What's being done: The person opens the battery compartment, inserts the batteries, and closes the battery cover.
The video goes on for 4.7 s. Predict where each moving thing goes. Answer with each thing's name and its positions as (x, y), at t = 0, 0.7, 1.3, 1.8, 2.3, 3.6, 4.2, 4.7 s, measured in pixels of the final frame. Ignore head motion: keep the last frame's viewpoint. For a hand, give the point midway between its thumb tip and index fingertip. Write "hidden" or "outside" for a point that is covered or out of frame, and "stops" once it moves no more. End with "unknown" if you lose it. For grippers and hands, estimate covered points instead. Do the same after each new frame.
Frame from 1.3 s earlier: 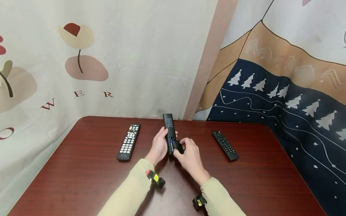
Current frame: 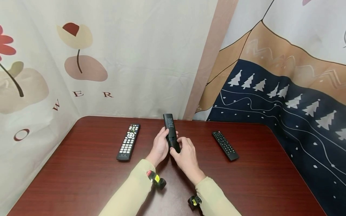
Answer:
slim black remote control: (171, 133) (171, 132) (170, 133) (170, 133) (170, 133) (170, 134) (164, 132) (157, 130)
left hand: (165, 127) (166, 127) (164, 126) (164, 126) (165, 127) (165, 128) (161, 126) (153, 124)
right hand: (169, 145) (168, 143) (167, 147) (167, 147) (167, 146) (168, 147) (174, 146) (177, 145)

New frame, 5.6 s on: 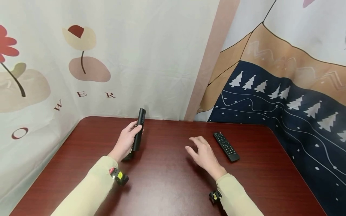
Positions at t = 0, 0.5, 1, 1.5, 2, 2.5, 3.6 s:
slim black remote control: (139, 130) (131, 129) (125, 130) (120, 132) (118, 134) (116, 136) (114, 139)
left hand: (136, 122) (129, 122) (122, 123) (118, 125) (115, 129) (112, 133) (109, 138)
right hand: (183, 143) (186, 142) (187, 141) (190, 139) (193, 138) (194, 138) (196, 137)

